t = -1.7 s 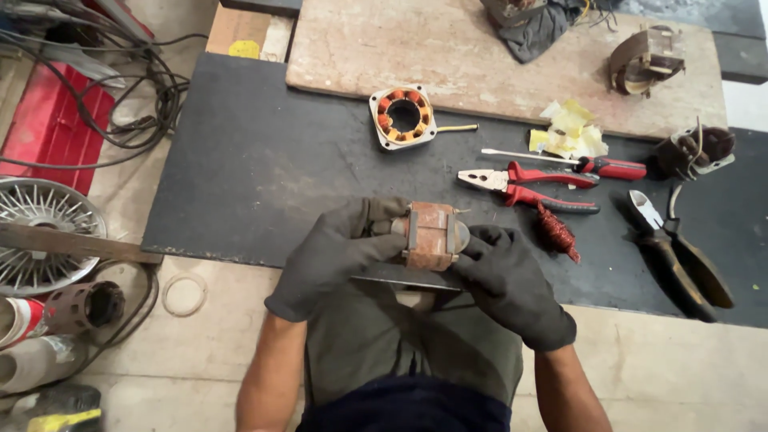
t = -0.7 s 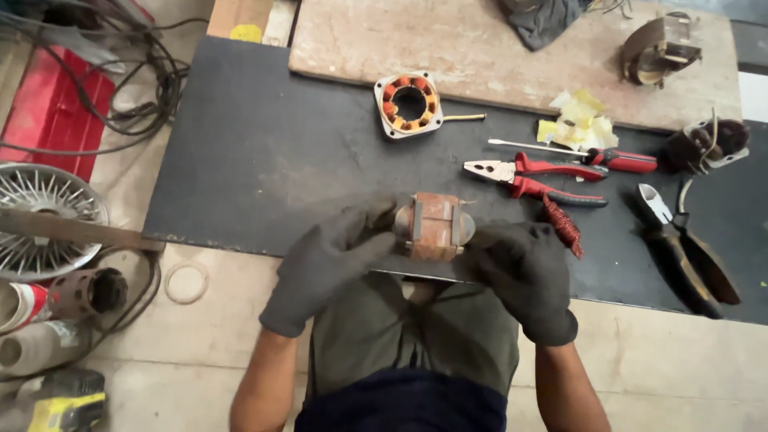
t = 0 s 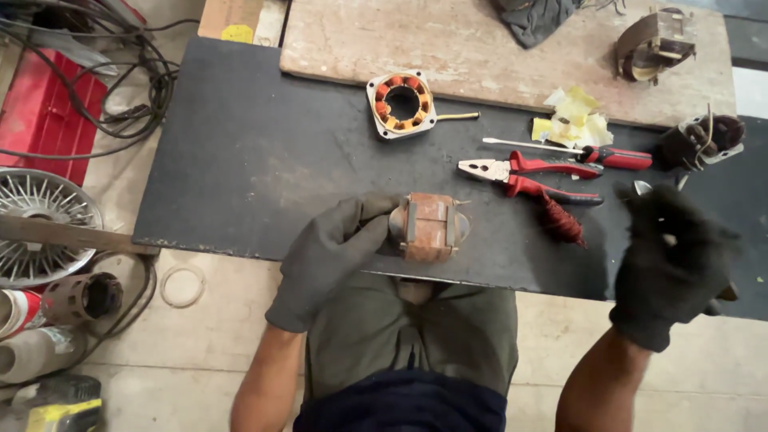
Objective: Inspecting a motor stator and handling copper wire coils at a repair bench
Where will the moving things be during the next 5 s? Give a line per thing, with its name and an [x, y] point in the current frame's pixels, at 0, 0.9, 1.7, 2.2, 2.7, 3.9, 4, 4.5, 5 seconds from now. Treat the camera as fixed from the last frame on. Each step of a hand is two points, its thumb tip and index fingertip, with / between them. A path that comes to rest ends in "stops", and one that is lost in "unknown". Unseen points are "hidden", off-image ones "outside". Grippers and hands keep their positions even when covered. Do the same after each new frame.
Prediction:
left hand: [383, 223]/[401, 202] [385, 216]/[392, 200] [372, 214]/[378, 196] [375, 213]/[381, 200] [374, 216]/[383, 198] [399, 219]/[394, 203] [388, 222]/[379, 208] [406, 236]/[417, 230] [384, 224]/[391, 228]
right hand: [644, 204]/[660, 191] [481, 284]/[473, 261] [458, 226]/[485, 157] [471, 210]/[482, 162] [459, 215]/[466, 167] [454, 255]/[460, 254] [449, 253]/[456, 254] [476, 245]/[490, 194] [453, 257]/[465, 221]

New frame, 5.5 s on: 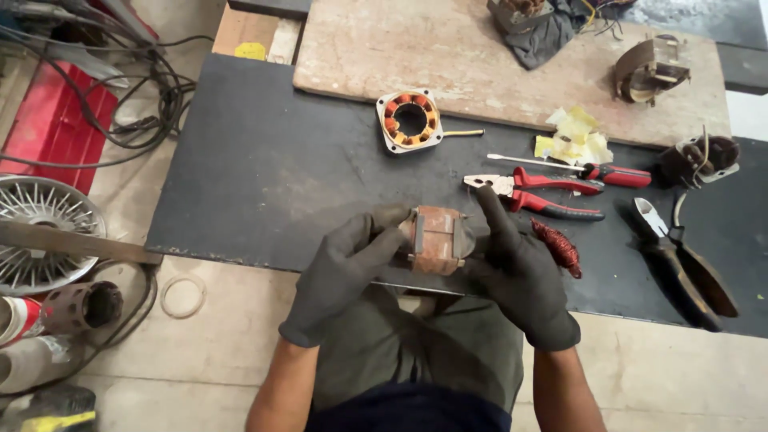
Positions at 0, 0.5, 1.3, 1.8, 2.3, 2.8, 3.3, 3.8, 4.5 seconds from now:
left hand: [403, 226]/[410, 220] [407, 228]/[403, 211] [413, 244]/[427, 238] [398, 254]/[410, 252] [412, 235]/[422, 225] [413, 231]/[405, 213] [420, 231]/[425, 228] [419, 229]/[424, 222] [404, 227]/[409, 221]
right hand: [465, 270]/[484, 191] [437, 259]/[468, 181] [486, 246]/[505, 215] [484, 256]/[519, 209] [482, 257]/[483, 226] [449, 260]/[480, 180] [482, 253]/[518, 191] [473, 247]/[496, 209] [464, 263]/[482, 186]

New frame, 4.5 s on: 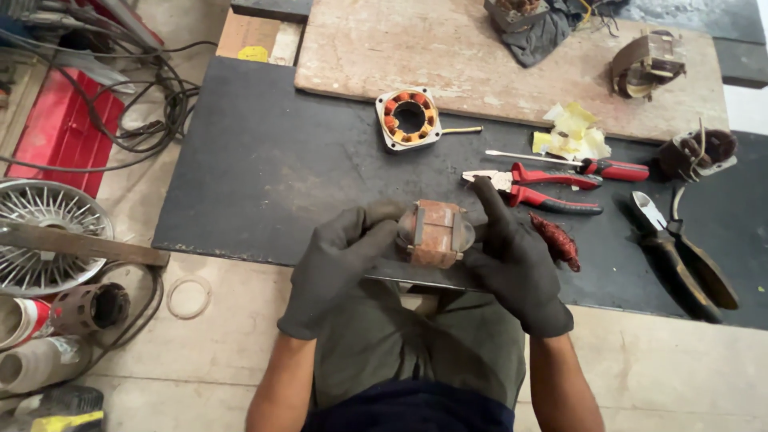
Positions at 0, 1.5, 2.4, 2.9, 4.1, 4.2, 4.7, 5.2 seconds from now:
left hand: [403, 220]/[407, 214] [393, 211]/[400, 220] [407, 228]/[408, 221] [425, 206]/[418, 198] [411, 220]/[403, 209] [409, 223]/[406, 214] [421, 229]/[431, 227] [399, 219]/[408, 224]
right hand: [463, 257]/[479, 181] [472, 261]/[494, 187] [479, 251]/[521, 191] [478, 233]/[491, 192] [468, 255]/[479, 188] [463, 255]/[474, 190] [473, 237]/[488, 198] [476, 250]/[487, 202]

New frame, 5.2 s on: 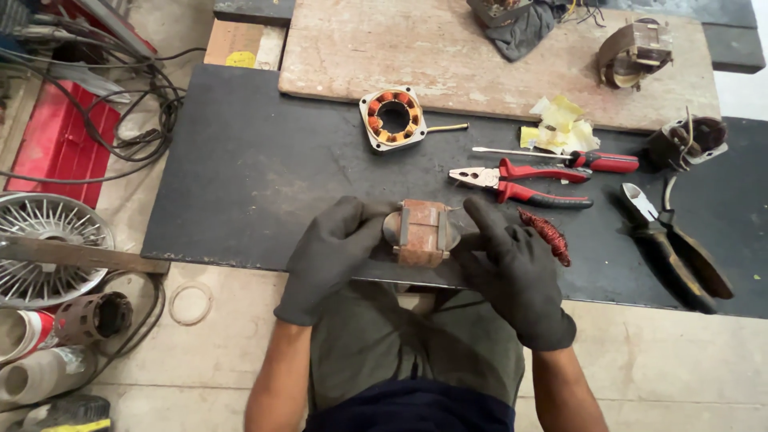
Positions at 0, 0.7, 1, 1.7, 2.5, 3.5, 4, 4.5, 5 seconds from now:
left hand: [384, 219]/[395, 223] [403, 215]/[397, 202] [394, 226]/[387, 204] [389, 231]/[393, 226] [392, 234]/[402, 218] [381, 220]/[376, 210] [395, 237]/[412, 222] [392, 239]/[401, 241] [388, 242]/[399, 248]
right hand: [465, 247]/[472, 198] [448, 254]/[461, 179] [460, 261]/[475, 184] [461, 243]/[477, 185] [469, 238]/[468, 211] [455, 258]/[463, 187] [461, 240]/[460, 200] [460, 242]/[470, 202] [473, 242]/[469, 226]

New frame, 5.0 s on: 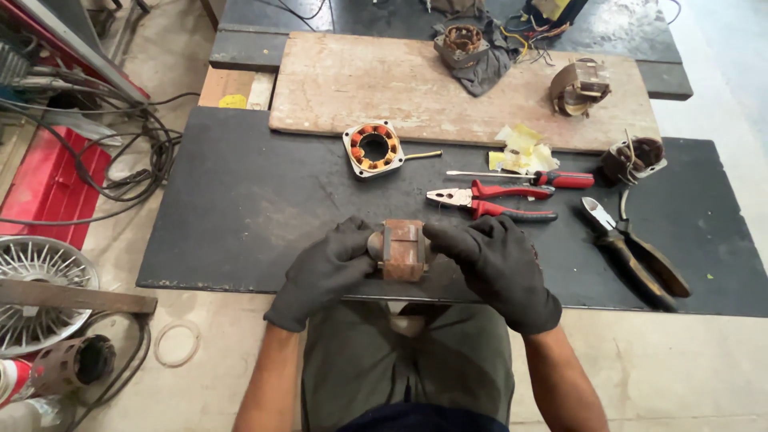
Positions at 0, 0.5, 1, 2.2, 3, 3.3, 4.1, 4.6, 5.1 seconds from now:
left hand: [373, 258]/[383, 262] [374, 257]/[382, 267] [360, 248]/[371, 244] [383, 238]/[390, 232] [365, 242]/[373, 248] [365, 236]/[360, 229] [382, 246]/[394, 241] [370, 253]/[385, 248] [371, 243]/[357, 221]
right hand: [451, 255]/[446, 241] [443, 257]/[452, 240] [447, 283]/[438, 243] [455, 244]/[463, 200] [447, 268]/[442, 236] [435, 269]/[448, 206] [443, 250]/[447, 206] [444, 249]/[443, 220] [430, 276]/[441, 212]

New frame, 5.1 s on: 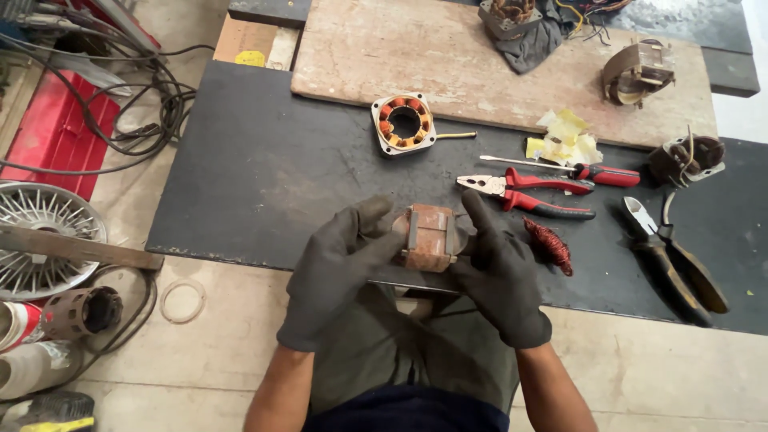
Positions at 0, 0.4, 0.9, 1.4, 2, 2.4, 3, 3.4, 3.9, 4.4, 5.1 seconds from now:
left hand: [400, 230]/[384, 202] [405, 232]/[407, 220] [403, 243]/[415, 238] [387, 221]/[392, 228] [398, 225]/[391, 212] [416, 227]/[417, 223] [390, 212]/[396, 210] [405, 231]/[404, 216] [386, 224]/[386, 209] [394, 247]/[391, 241] [399, 244]/[417, 234]
right hand: [453, 266]/[472, 200] [476, 240]/[498, 190] [478, 239]/[479, 208] [479, 255]/[477, 216] [462, 256]/[476, 200] [472, 242]/[486, 197] [478, 253]/[488, 216] [466, 242]/[474, 189] [475, 265]/[486, 204] [495, 263]/[506, 223] [442, 271]/[446, 236]

